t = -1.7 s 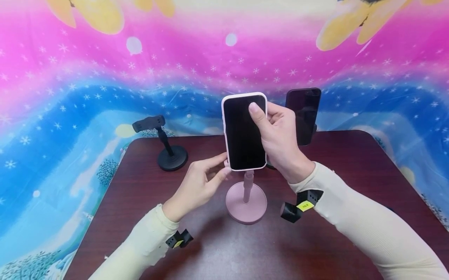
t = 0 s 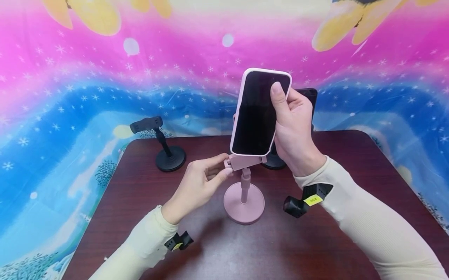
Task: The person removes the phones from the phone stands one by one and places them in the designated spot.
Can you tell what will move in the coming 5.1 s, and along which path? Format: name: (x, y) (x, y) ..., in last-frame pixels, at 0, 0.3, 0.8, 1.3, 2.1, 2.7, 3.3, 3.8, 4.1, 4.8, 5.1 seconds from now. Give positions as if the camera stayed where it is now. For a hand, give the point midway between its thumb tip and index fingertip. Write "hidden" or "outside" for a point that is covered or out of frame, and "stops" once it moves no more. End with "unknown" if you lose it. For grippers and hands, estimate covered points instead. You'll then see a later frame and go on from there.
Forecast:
phone in white case: (260, 112) (261, 112) (265, 111) (273, 111) (284, 123) (287, 139) (292, 150) (301, 162) (305, 169) (312, 181) (316, 184)
pink phone stand: (245, 187) (246, 187) (245, 187) (245, 186) (245, 186) (243, 185) (228, 175) (217, 169) (213, 163) (209, 152) (208, 149)
left hand: (234, 164) (234, 164) (234, 164) (235, 164) (237, 163) (234, 160) (216, 148) (202, 140) (197, 135) (192, 124) (190, 120)
right hand: (269, 82) (271, 82) (274, 81) (283, 82) (295, 93) (295, 111) (298, 123) (308, 136) (312, 146) (317, 160) (321, 163)

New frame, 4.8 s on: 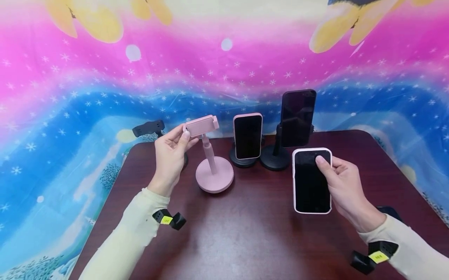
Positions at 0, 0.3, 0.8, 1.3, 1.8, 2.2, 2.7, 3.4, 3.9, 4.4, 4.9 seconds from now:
phone in white case: (312, 181) (316, 184) (328, 192) (343, 202) (351, 209) (356, 214) (363, 222) (368, 233) stops
pink phone stand: (210, 154) (208, 151) (207, 148) (205, 144) (205, 142) (202, 142) stops
left hand: (192, 126) (191, 122) (190, 118) (189, 115) (186, 113) stops
right hand: (317, 159) (322, 163) (332, 170) (348, 180) (355, 190) (357, 194) (360, 203) (362, 214) (362, 218) (360, 215) (366, 209)

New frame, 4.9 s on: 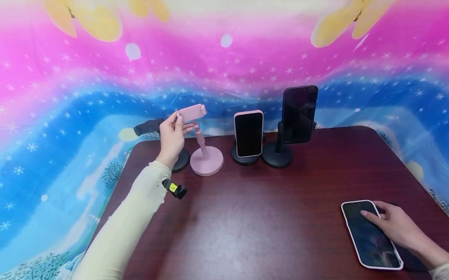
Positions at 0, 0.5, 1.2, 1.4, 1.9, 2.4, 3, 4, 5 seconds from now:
left hand: (186, 112) (185, 111) (184, 111) (183, 111) (185, 112) (187, 119) (190, 132) (205, 149) (220, 156)
right hand: (370, 207) (370, 209) (370, 214) (370, 215) (369, 216) (368, 213) (366, 203) (314, 192) (283, 175)

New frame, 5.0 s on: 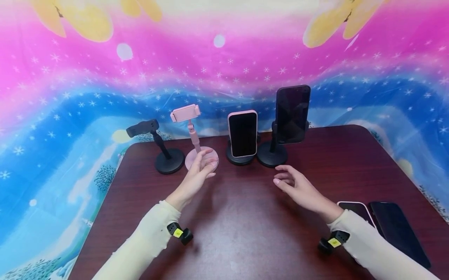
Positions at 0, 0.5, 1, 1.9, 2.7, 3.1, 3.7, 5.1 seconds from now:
phone in pink case: (243, 134) (243, 134) (243, 134) (243, 134) (242, 134) (242, 134) (242, 136) (243, 160)
short black phone stand: (240, 158) (240, 158) (240, 158) (240, 158) (241, 158) (241, 158) (241, 164) (243, 190)
left hand: (215, 157) (220, 154) (226, 150) (231, 141) (233, 139) (231, 138) (230, 139) (229, 164)
right hand: (278, 175) (267, 163) (260, 150) (257, 140) (257, 134) (257, 135) (257, 137) (258, 162)

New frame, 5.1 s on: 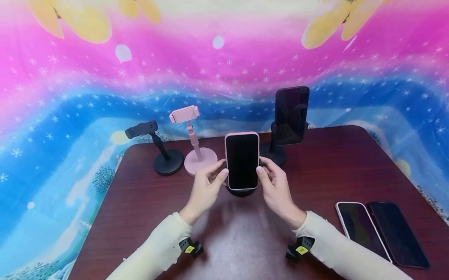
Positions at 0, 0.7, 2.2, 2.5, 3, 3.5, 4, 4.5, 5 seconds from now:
phone in pink case: (243, 161) (247, 177) (247, 181) stops
left hand: (229, 165) (232, 181) (232, 185) (233, 185) (233, 185) (236, 185) stops
right hand: (257, 163) (261, 178) (254, 161) (249, 161) stops

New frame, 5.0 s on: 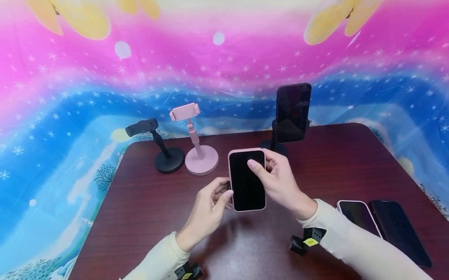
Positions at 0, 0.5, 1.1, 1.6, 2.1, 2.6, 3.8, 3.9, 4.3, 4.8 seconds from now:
phone in pink case: (248, 180) (248, 175) (248, 171) (248, 167) (249, 165) (250, 163) (261, 146) (261, 146) (270, 150) (283, 150)
short black phone stand: hidden hidden (245, 203) (245, 200) (245, 200) (245, 199) (247, 192) (247, 192) (247, 189) (247, 188)
right hand: (250, 161) (250, 154) (250, 149) (250, 145) (251, 144) (252, 141) (264, 122) (265, 123) (275, 124) (289, 125)

